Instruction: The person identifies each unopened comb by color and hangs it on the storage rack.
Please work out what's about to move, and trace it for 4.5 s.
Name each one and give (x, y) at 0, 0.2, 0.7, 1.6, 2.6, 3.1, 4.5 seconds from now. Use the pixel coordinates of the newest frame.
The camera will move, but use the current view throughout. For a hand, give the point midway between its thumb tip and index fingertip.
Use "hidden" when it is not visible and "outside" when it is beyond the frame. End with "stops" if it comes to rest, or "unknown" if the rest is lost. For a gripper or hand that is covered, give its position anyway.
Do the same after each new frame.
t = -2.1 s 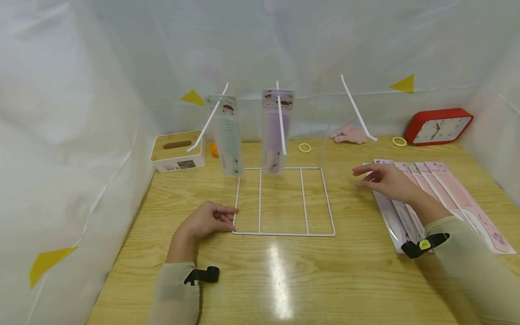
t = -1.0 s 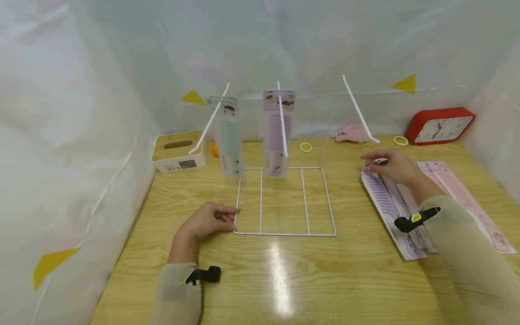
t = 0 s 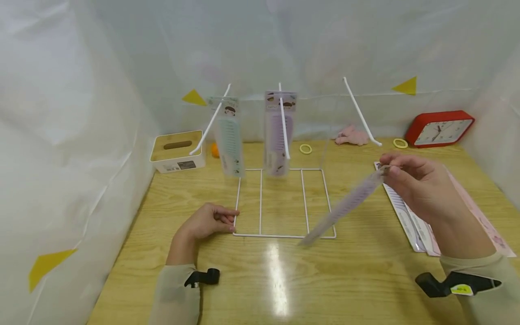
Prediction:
purple packaged comb: (345, 205) (358, 205) (346, 213) (293, 206) (284, 148) (281, 138) (278, 139)
right hand: (392, 169) (395, 173) (371, 193) (303, 163) (290, 111) (289, 95) (351, 174)

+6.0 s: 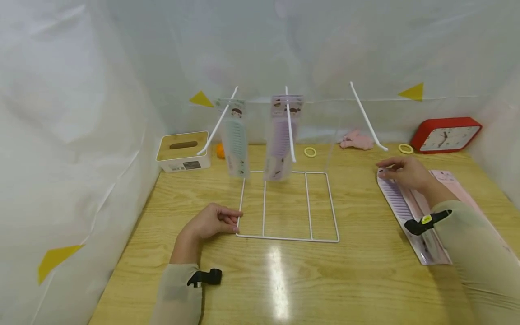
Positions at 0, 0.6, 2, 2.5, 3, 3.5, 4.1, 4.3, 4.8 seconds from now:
purple packaged comb: (401, 211) (394, 214) (361, 208) (344, 226) (299, 214) (292, 203) (285, 165) (285, 156) (283, 143)
right hand: (380, 170) (380, 164) (402, 183) (372, 191) (313, 176) (302, 157) (298, 124) (295, 115) (296, 104)

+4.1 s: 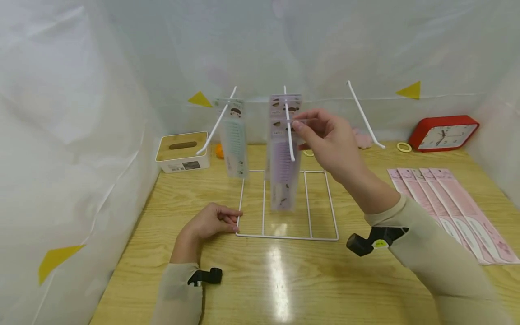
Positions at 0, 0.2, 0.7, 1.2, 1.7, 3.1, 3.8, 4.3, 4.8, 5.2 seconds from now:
purple packaged comb: (284, 164) (284, 155) (282, 142) stops
pink packaged comb: (419, 212) (419, 212) (419, 212) (419, 212) (419, 212) (418, 214) (414, 214) (413, 215) (412, 213) (408, 212)
right hand: (296, 123) (293, 114) (294, 104) (296, 144) (308, 196) (391, 172) (384, 174) (382, 177) (387, 170) (398, 159)

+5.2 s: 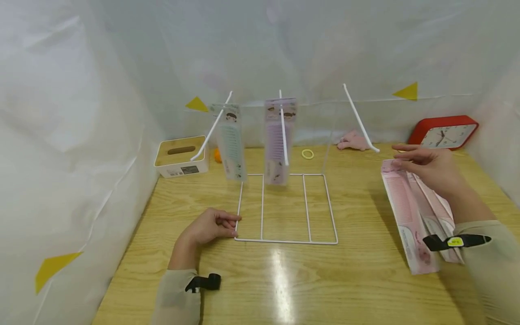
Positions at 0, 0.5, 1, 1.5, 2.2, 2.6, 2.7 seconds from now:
pink packaged comb: (407, 214) (391, 205) (374, 197) (362, 185) (340, 146) (337, 137) (337, 136)
right hand: (397, 161) (420, 168) (410, 154) (396, 148) (367, 113) (359, 95) (358, 93)

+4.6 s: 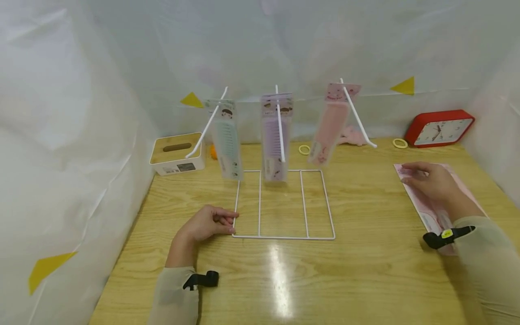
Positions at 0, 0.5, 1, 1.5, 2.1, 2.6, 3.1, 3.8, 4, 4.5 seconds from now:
pink packaged comb: (427, 209) (425, 209) (421, 210) (420, 208) (418, 213) (413, 214) (384, 193) (359, 181) (345, 169) (334, 137)
right hand: (403, 172) (399, 172) (395, 171) (399, 166) (410, 160) (439, 160) (421, 163) (385, 141) (377, 131) (359, 104)

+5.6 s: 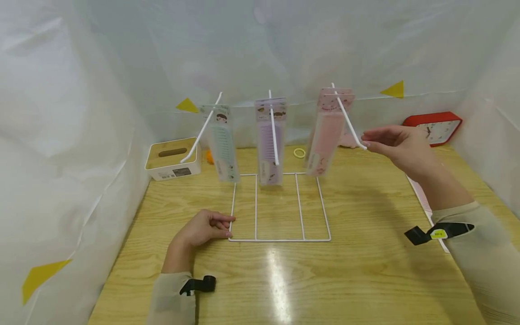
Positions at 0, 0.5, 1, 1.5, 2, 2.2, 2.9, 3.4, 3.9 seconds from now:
pink packaged comb: (428, 203) (428, 203) (428, 203) (433, 209) (429, 210) (429, 210) (426, 211) (421, 211) (420, 212)
right hand: (367, 142) (387, 168) (407, 171) (407, 170) (400, 170) (399, 172) (405, 172) (395, 175) (389, 176)

